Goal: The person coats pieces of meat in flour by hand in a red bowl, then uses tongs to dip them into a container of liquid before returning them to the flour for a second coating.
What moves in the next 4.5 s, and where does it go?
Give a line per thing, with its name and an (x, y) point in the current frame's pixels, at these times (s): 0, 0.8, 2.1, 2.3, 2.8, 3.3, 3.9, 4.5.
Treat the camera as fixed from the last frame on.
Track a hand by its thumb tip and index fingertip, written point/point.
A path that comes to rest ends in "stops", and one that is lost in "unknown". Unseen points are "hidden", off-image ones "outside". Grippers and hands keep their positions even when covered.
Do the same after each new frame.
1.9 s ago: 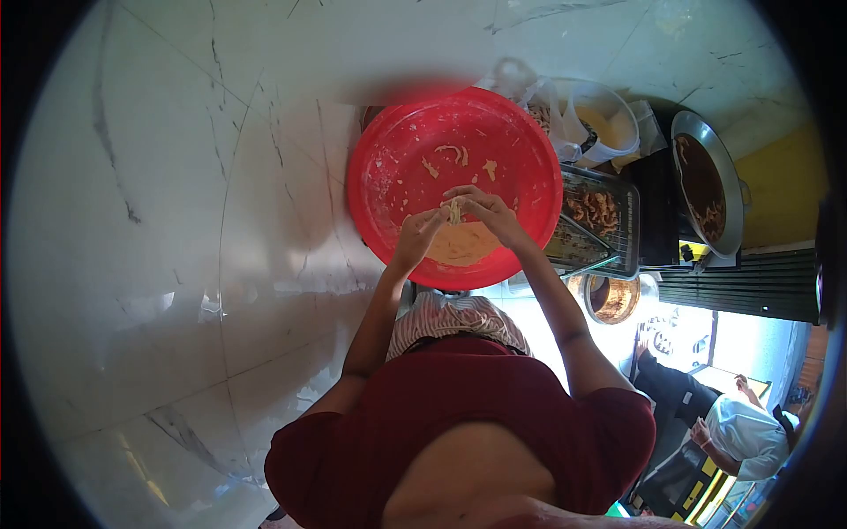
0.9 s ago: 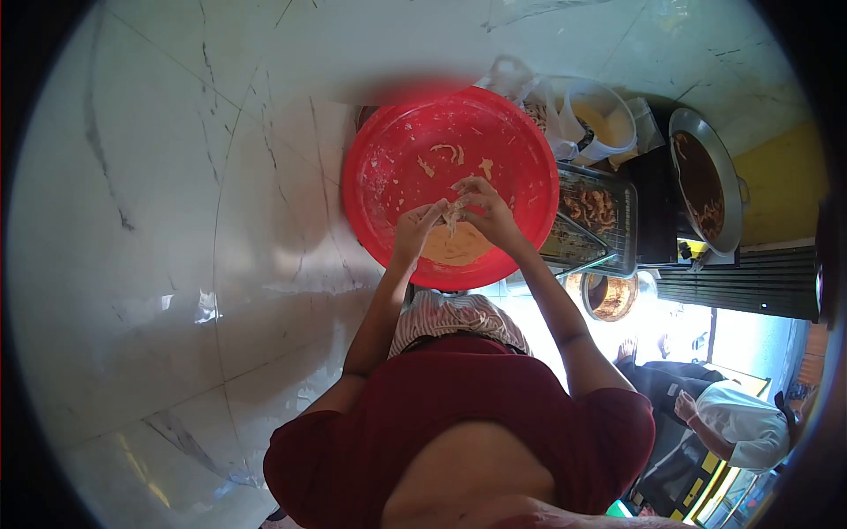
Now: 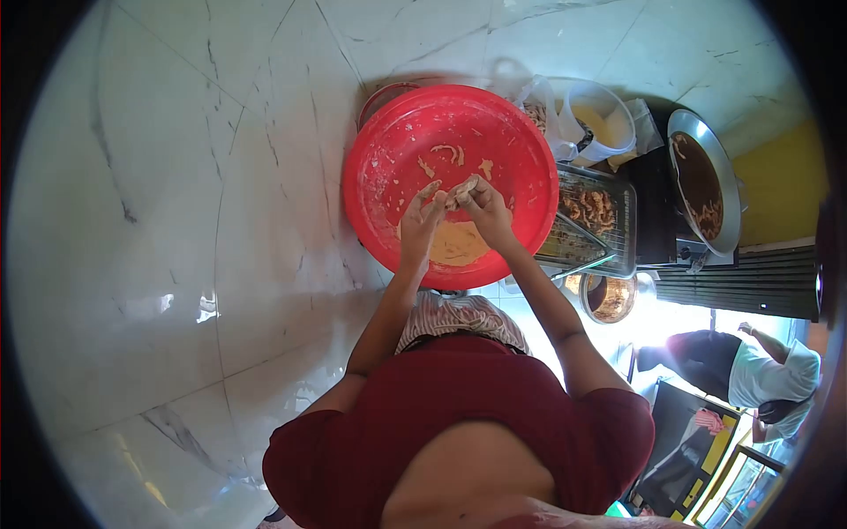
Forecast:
floured meat piece: (458, 193) (431, 197) (430, 197) (408, 191) (418, 191) (428, 192) (447, 221) (435, 256)
left hand: (436, 196)/(438, 187) (422, 190)/(411, 174) (429, 193)/(410, 174) (409, 185)/(390, 169) (417, 184)/(400, 170) (426, 183)/(411, 170) (445, 212)/(434, 201) (432, 248)/(423, 233)
right hand: (459, 194)/(459, 194) (444, 208)/(449, 198) (453, 204)/(453, 195) (464, 198)/(464, 192) (479, 186)/(470, 175) (488, 192)/(485, 175) (518, 223)/(512, 206) (527, 280)/(524, 267)

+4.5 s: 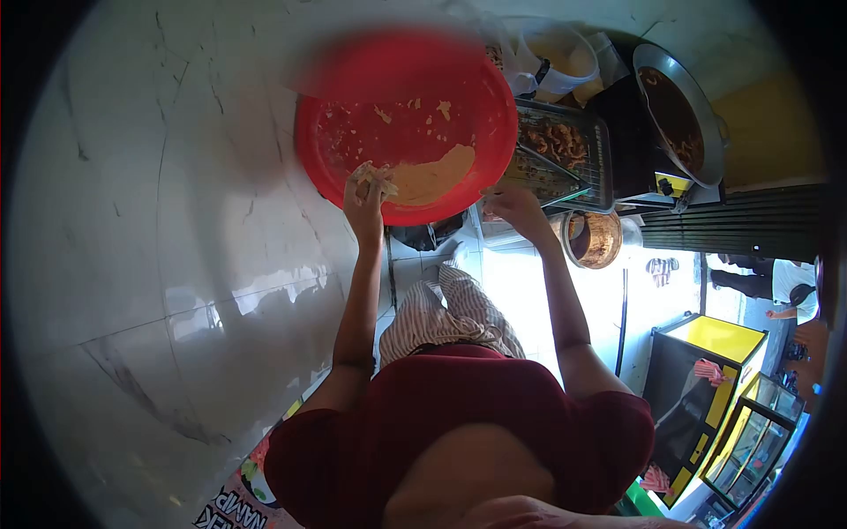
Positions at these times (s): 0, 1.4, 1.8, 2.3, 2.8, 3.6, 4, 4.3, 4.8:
floured meat piece: (384, 184) (427, 130) (440, 139) (406, 124) (398, 119) (395, 126) (395, 115) (399, 119) (400, 120)
left hand: (379, 175)/(370, 163) (413, 119)/(401, 106) (415, 127)/(406, 118) (400, 131)/(406, 134) (392, 132)/(396, 132) (389, 134)/(398, 139) (385, 128)/(392, 131) (394, 134)/(400, 138) (395, 134)/(403, 136)
right hand: (490, 206)/(485, 194) (452, 143)/(448, 145) (438, 138)/(437, 143) (419, 112)/(416, 123) (399, 117)/(391, 123) stops

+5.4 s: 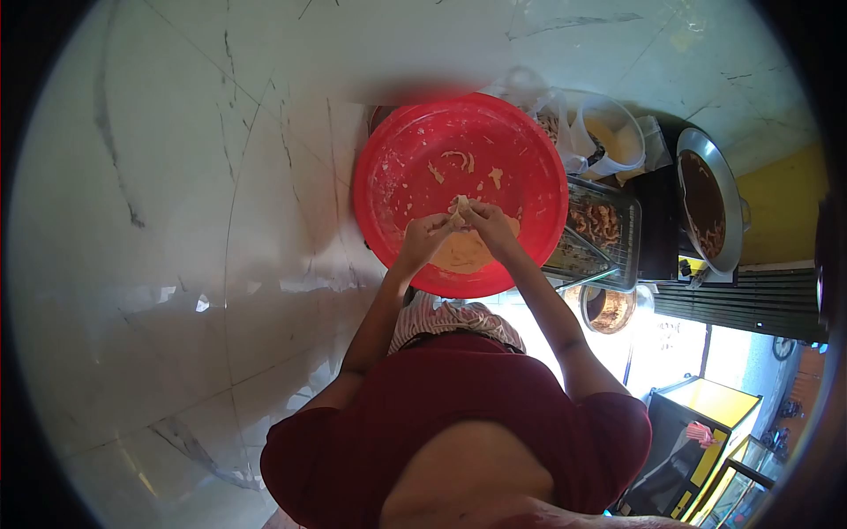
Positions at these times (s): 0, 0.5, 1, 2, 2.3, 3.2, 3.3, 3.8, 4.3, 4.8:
floured meat piece: (459, 208) (478, 169) (497, 177) stops
floured meat strip: hidden hidden hidden (456, 245) (458, 226) (469, 221) (473, 218) (469, 213) (466, 211) (462, 216)
left hand: (458, 223)/(462, 222) (425, 211)/(428, 202) (420, 208)/(423, 199) (461, 253)/(459, 237) (454, 236)/(455, 229) (463, 228)/(464, 224) (464, 226)/(464, 222) (466, 228)/(467, 228) stops
right hand: (463, 205)/(450, 211) (474, 170)/(471, 166) (475, 249)/(474, 236) (460, 241)/(469, 251) (469, 216)/(463, 221) (477, 209)/(463, 213) (474, 211)/(462, 218) (473, 205)/(458, 209) (468, 211)/(455, 215) (467, 212)/(452, 215)

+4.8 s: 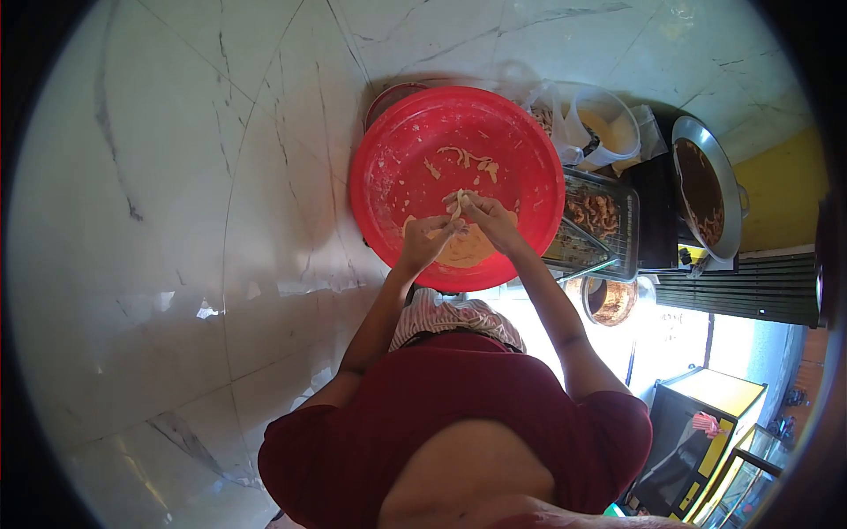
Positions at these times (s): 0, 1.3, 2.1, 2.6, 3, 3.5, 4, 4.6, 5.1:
floured meat strip: (458, 206) (439, 196) (406, 185) stops
floured meat strip: hidden hidden hidden (459, 234) (454, 209) (456, 210) (451, 205) stops
left hand: (459, 224)/(463, 224) (420, 225)/(414, 210) (416, 223)/(413, 211) (429, 224)/(427, 211) (447, 214)/(451, 206) (451, 215)/(455, 215) (450, 215)/(455, 215) (446, 218)/(453, 219) (441, 220)/(449, 225)
right hand: (463, 204)/(448, 208) (436, 196)/(431, 198) (464, 263)/(467, 248) (462, 233)/(463, 234) (458, 217)/(458, 213) (457, 206)/(445, 206) (456, 198)/(445, 201) (458, 197)/(445, 203) (453, 205)/(443, 208)

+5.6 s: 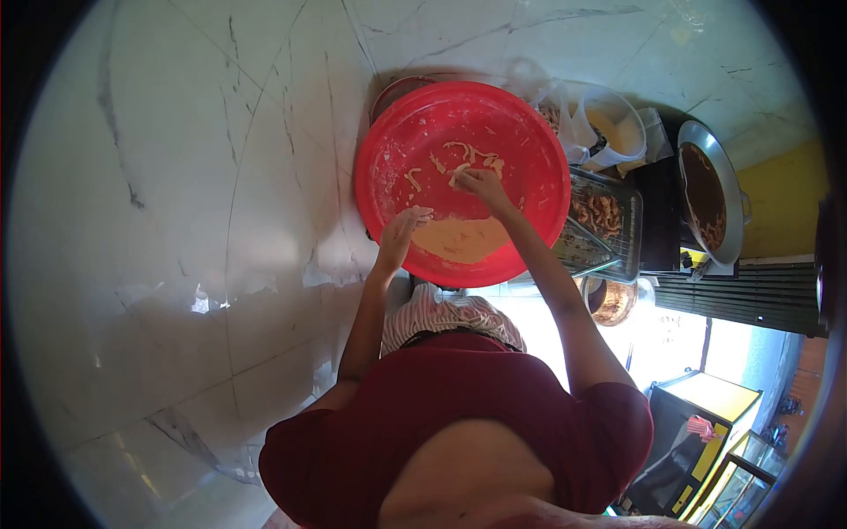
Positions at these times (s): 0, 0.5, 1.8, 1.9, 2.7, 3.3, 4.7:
floured meat strip: (457, 173) (474, 179) stops
short floured meat strip: hidden hidden (463, 210) (462, 212) (457, 215) (432, 188) (428, 175)
left hand: (415, 211)/(427, 209) (416, 214)/(425, 213) (452, 210)/(462, 210) (454, 212)/(463, 214) (446, 212)/(460, 219) (415, 210)/(418, 202) (455, 219)/(461, 219)
right hand: (459, 172)/(452, 178) (467, 239)/(467, 231) (466, 204)/(449, 204) (464, 201)/(452, 202) (458, 205)/(449, 208) (436, 184)/(429, 186) (466, 194)/(450, 203)

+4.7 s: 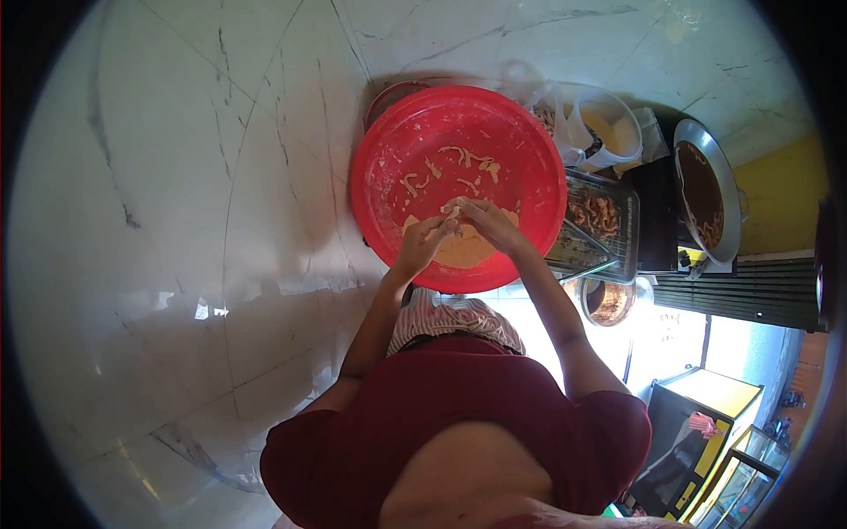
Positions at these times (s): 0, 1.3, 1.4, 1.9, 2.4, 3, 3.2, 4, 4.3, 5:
floured meat strip: (453, 214) (450, 210) (448, 212) (454, 177) (440, 185) stops
floured meat strip: hidden hidden hidden hidden hidden (452, 240) (450, 242) (485, 225) (500, 220) (487, 221)
left hand: (451, 226)/(457, 226) (447, 225)/(453, 228) (446, 225)/(452, 229) (419, 224)/(427, 220) (412, 221)/(420, 218) (413, 221)/(419, 218) (442, 246)/(440, 230) (485, 228)/(487, 228) (501, 231)/(499, 227) (485, 236)/(488, 232)
right hand: (461, 201)/(445, 210) (460, 204)/(443, 206) (457, 205)/(440, 207) (455, 173)/(453, 170) (446, 241)/(446, 230) (451, 242)/(455, 240) (455, 242)/(459, 240) (490, 212)/(473, 217) (503, 218)/(490, 222) (494, 215)/(478, 215)

